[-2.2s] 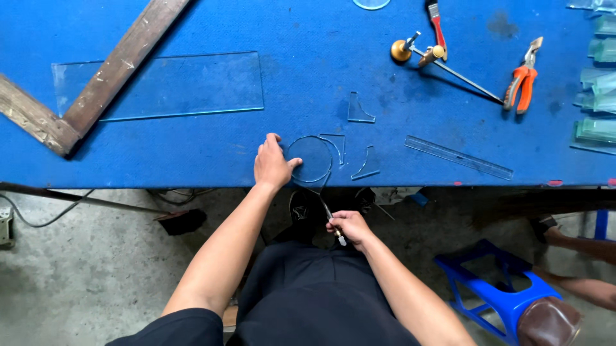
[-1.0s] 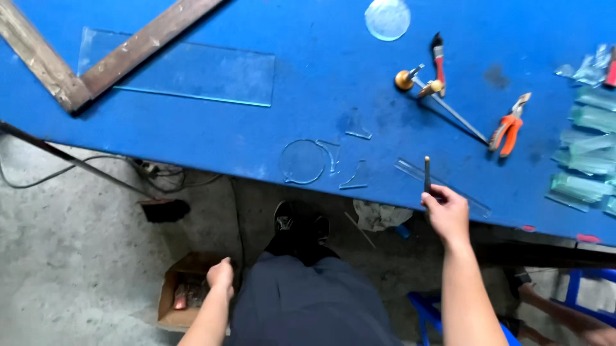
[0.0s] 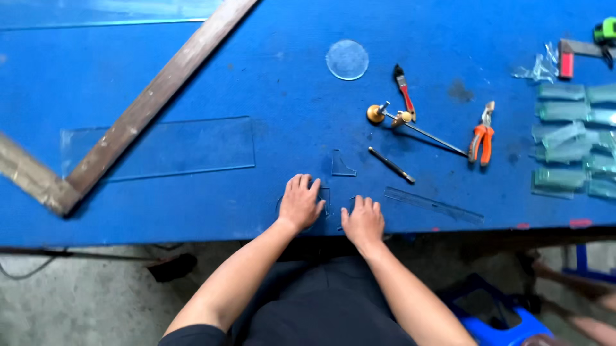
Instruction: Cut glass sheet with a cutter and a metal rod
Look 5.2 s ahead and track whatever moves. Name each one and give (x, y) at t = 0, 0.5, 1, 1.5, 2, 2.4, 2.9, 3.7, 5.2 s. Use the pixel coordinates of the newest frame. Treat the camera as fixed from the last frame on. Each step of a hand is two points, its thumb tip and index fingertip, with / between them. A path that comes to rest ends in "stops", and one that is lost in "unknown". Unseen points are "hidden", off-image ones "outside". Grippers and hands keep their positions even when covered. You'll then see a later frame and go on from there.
large curved glass corner offcut: (341, 166) (341, 166) (341, 166) (341, 166) (342, 168) (341, 169) (339, 168) (339, 169) (517, 101)
thin curved glass corner offcut: (325, 197) (323, 198) (302, 180) (331, 172) (339, 171) (339, 172) (337, 171) (338, 171) (517, 100)
curved triangular glass offcut: (354, 215) (350, 224) (355, 172) (345, 171) (347, 173) (344, 173) (341, 172) (342, 172) (525, 100)
left hand: (323, 202)/(318, 181) (328, 208)/(320, 189) (303, 180)/(295, 171) (328, 170)/(323, 157) (346, 168)/(341, 162) (337, 168)/(331, 167) (331, 168)/(324, 160) (333, 166)/(325, 159) (404, 87)/(399, 79)
right hand: (343, 212)/(357, 200) (347, 218)/(354, 212) (352, 164)/(362, 163) (346, 182)/(348, 164) (345, 176)/(350, 170) (349, 174)/(353, 163) (343, 186)/(349, 160) (346, 181)/(347, 166) (526, 110)/(552, 102)

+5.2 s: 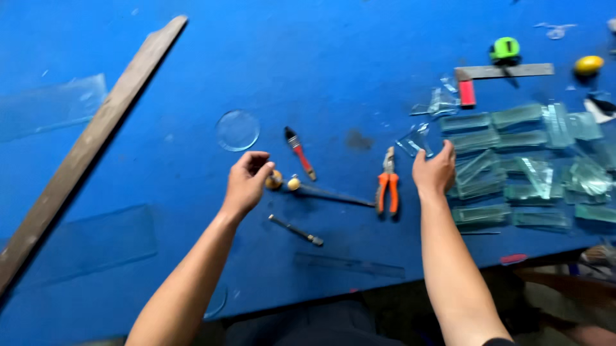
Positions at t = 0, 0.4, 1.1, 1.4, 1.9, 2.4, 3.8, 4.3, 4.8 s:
black pen-style glass cutter: (295, 231) (295, 231) (295, 231) (295, 231) (296, 226) (258, 292) (281, 240) (296, 227) (296, 227)
clear glass disc: (207, 298) (207, 298) (209, 291) (218, 290) (217, 267) (214, 265) (218, 228) (214, 243) (243, 215)
tiny glass shard: hidden hidden hidden hidden hidden hidden (252, 202) (255, 198) (388, 151)
left hand: (271, 164)/(267, 154) (175, 272)/(171, 264) (192, 289)/(181, 274) (206, 286)/(204, 286) (203, 274)/(206, 274) (201, 273)/(205, 272) (211, 237)/(212, 238) (202, 245)/(203, 245) (229, 218)/(229, 219)
right hand: (422, 153)/(444, 142) (252, 290)/(254, 265) (221, 293)/(242, 267) (231, 280)/(239, 262) (298, 232)/(302, 222) (263, 297)/(261, 288) (286, 244)/(290, 239) (254, 206)/(254, 199) (375, 156)/(382, 153)

